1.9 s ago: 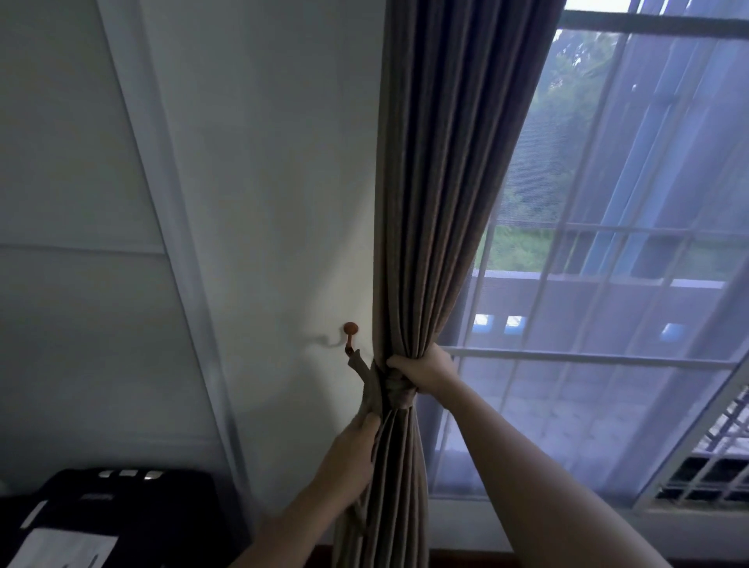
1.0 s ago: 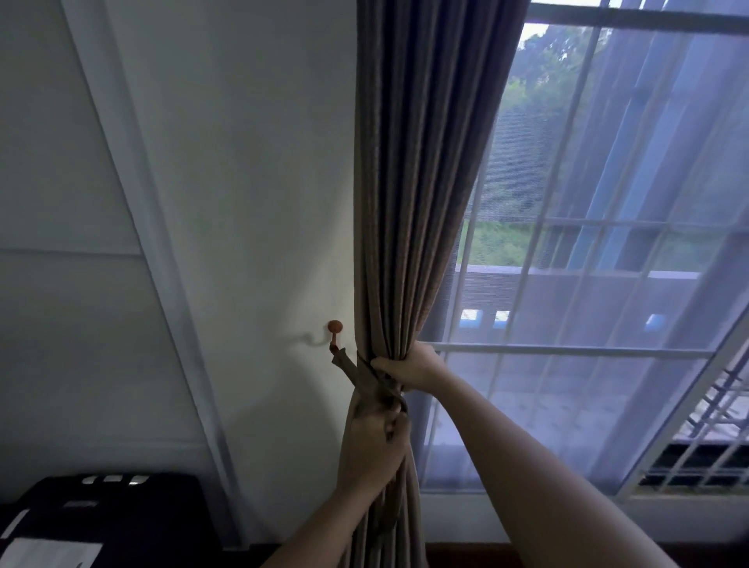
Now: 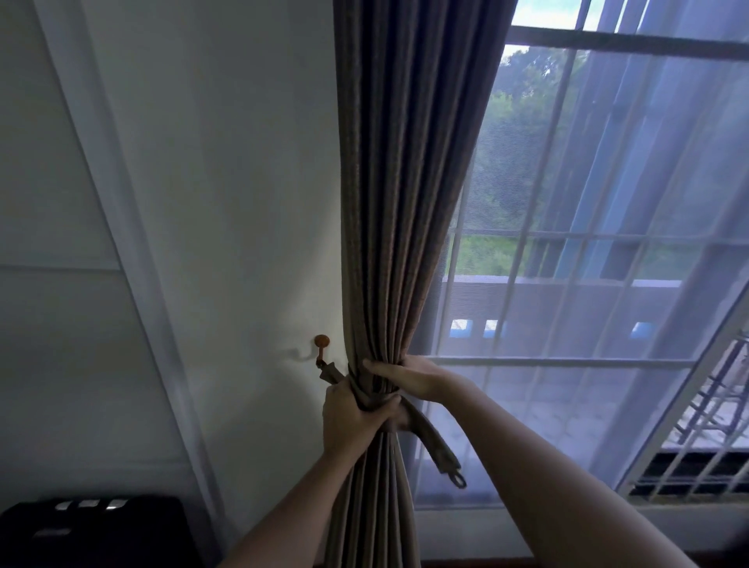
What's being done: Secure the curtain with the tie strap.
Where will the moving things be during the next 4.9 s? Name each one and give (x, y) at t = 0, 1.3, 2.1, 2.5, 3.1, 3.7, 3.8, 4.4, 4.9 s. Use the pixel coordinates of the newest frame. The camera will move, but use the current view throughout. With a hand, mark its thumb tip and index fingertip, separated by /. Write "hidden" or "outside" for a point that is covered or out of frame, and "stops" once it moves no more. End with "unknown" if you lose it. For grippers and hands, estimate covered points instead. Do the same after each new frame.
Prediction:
brown pleated curtain: (394, 240) (391, 241) (379, 238) (353, 241) (342, 248) (327, 242) (304, 237) (267, 228) (268, 234)
brown fabric tie strap: (396, 408) (405, 408) (400, 417) (394, 397) (382, 405) (354, 404) (331, 403) (285, 393) (279, 392)
left hand: (401, 391)/(376, 384) (415, 377)/(372, 368) (390, 346)/(360, 349) (366, 358)/(350, 365) (357, 357)/(336, 348) (328, 370)/(316, 352) (313, 370)/(301, 349) (274, 356)/(267, 325) (268, 354)/(262, 322)
right hand: (360, 363)/(366, 361) (375, 400)/(370, 418) (406, 391)/(387, 404) (425, 359)/(419, 360) (426, 350)/(422, 355) (387, 343)/(375, 345) (368, 345)/(355, 348) (312, 369)/(301, 373) (313, 364)/(314, 354)

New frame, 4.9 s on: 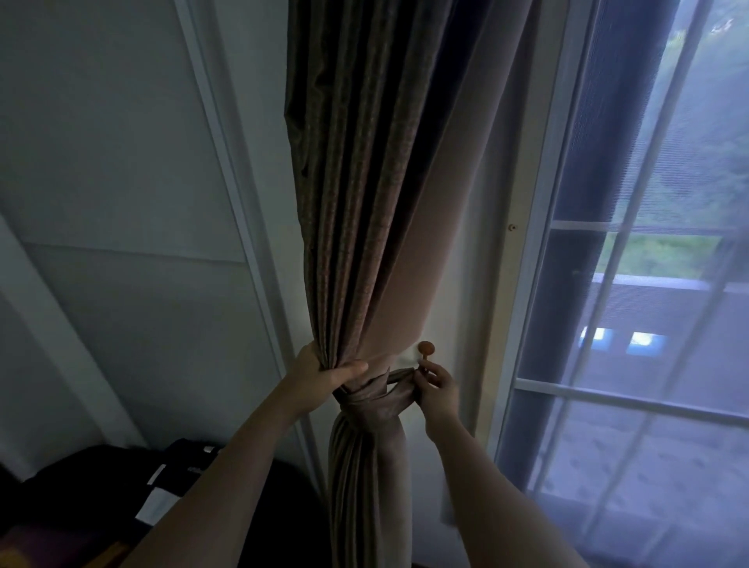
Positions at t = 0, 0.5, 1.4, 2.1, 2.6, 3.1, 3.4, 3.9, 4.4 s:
brown pleated curtain: (374, 234) (377, 233) (391, 232) (388, 239) (393, 240) (393, 234) (395, 236) (417, 236) (527, 226)
brown fabric tie strap: (377, 409) (379, 411) (383, 416) (384, 418) (385, 421) (383, 417) (385, 420) (475, 421) (475, 421)
left hand: (368, 367)/(363, 331) (374, 370)/(368, 334) (382, 375)/(380, 347) (383, 374)/(378, 342) (387, 375)/(385, 349) (384, 372)/(381, 344) (384, 372)/(381, 345) (406, 379)/(399, 355) (493, 369)/(453, 330)
right hand: (415, 373)/(418, 364) (422, 370)/(417, 361) (419, 374)/(417, 361) (424, 368)/(418, 362) (418, 367)/(414, 367) (416, 362)/(417, 365) (417, 368)/(415, 367) (437, 377)/(426, 354) (628, 187)/(593, 183)

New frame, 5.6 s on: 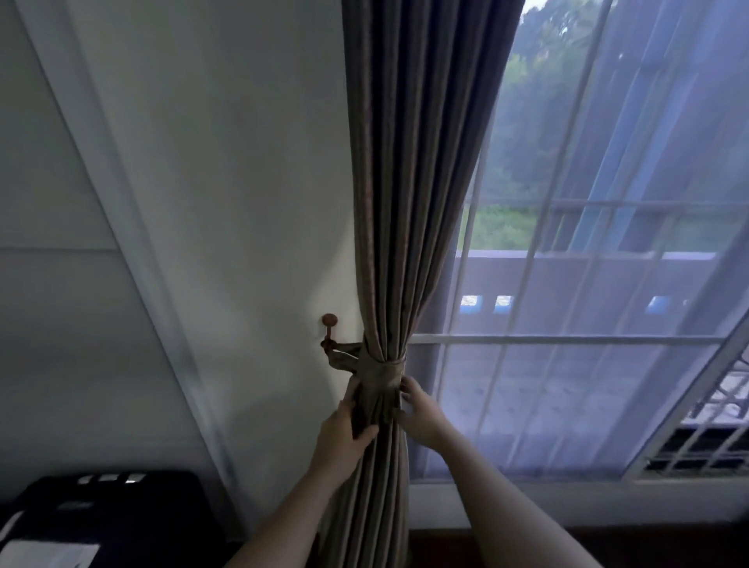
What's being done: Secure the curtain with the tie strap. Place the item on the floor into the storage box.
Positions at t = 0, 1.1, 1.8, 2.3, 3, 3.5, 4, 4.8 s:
brown pleated curtain: (405, 234) (371, 299) outside stops
left hand: (371, 424)/(360, 401) (336, 467)/(326, 450) outside outside outside outside outside outside
right hand: (400, 412)/(394, 385) (397, 472)/(402, 450) outside outside outside outside outside outside

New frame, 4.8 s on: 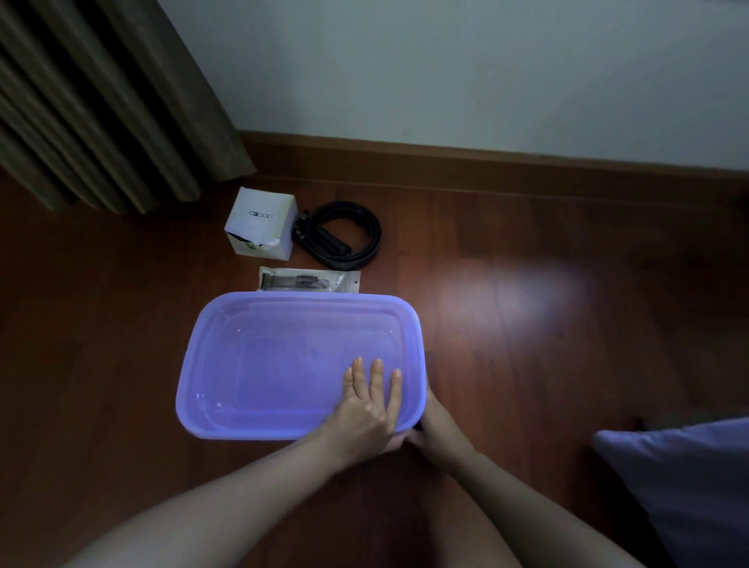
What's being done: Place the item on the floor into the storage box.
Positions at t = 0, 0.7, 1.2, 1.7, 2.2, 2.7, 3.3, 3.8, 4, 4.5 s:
purple plastic lid: (302, 364) (303, 360) (183, 362) (66, 363) (82, 372) stops
small white cardboard box: (261, 223) (261, 223) (261, 223) (261, 223) (261, 223) (261, 223) (263, 220) (245, 205) (249, 243) (249, 335)
right hand: (389, 413)/(408, 366) (413, 396)/(412, 360) (416, 374)/(415, 355) (419, 372)/(416, 358) (418, 372)/(416, 360) (414, 351)/(419, 333) (417, 350)/(417, 333) (420, 350)/(421, 334) (417, 346)/(418, 332) (411, 333)/(413, 317)

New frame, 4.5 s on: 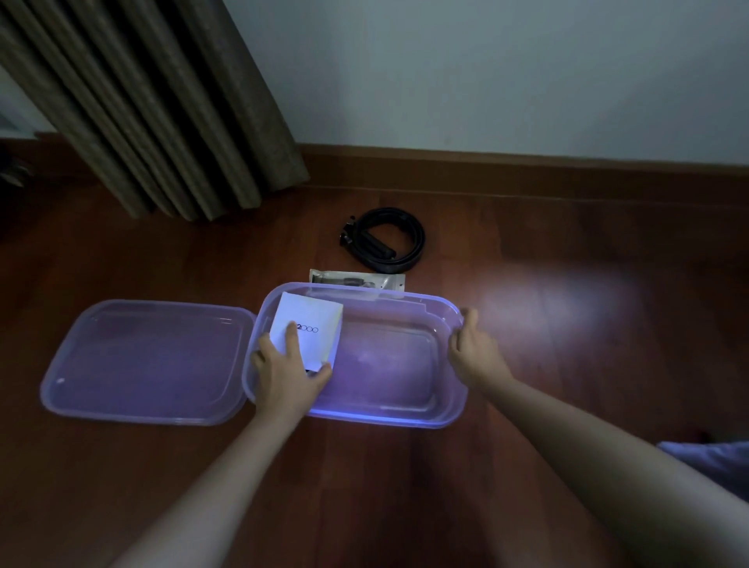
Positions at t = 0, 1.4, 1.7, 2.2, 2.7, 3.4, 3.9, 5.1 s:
coiled black belt: (385, 239) (387, 239) (385, 234) (388, 183) (423, 336) (413, 354) (405, 359) (407, 356)
left hand: (324, 366)/(287, 325) (368, 268)/(370, 254) (348, 258)/(370, 252) (349, 230)/(371, 217) (355, 362)/(377, 368) (374, 372)/(395, 368) (329, 386)/(348, 382) (413, 381)/(411, 378)
right hand: (459, 334)/(460, 319) (458, 321)/(453, 301) (458, 320)/(452, 300) (458, 321)/(451, 300) (456, 322)/(451, 307) (455, 316)/(448, 302) (455, 315)/(448, 301) (444, 348)/(448, 307)

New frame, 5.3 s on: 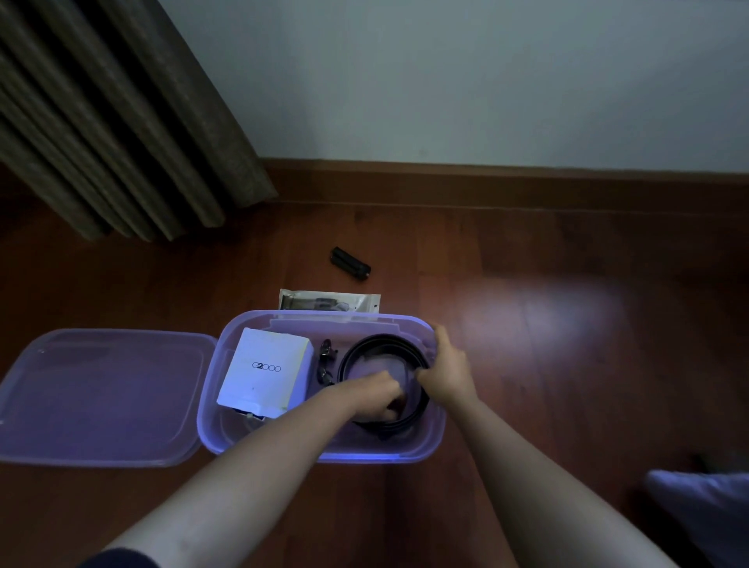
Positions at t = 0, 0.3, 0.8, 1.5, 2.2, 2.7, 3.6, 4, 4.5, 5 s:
small black stapler: (350, 262) (350, 262) (350, 262) (357, 272) (375, 323) (372, 364) (364, 372) stops
flat plastic retail packet: (329, 302) (329, 302) (329, 302) (329, 302) (329, 302) (329, 302) (334, 301) (346, 330) (351, 416) (353, 435)
left hand: (387, 410)/(384, 408) (386, 399)/(377, 391) (390, 358)/(373, 366) (337, 274)/(355, 246) (384, 334)/(365, 341) (364, 370)/(355, 364) (310, 298)/(317, 285) (310, 341)/(320, 332) (296, 413)/(327, 399) (308, 429)/(307, 425)
right hand: (425, 374)/(425, 329) (424, 371)/(426, 329) (415, 369)/(423, 333) (421, 344)/(427, 328) (429, 334)/(427, 336) (431, 335)/(429, 344) stops

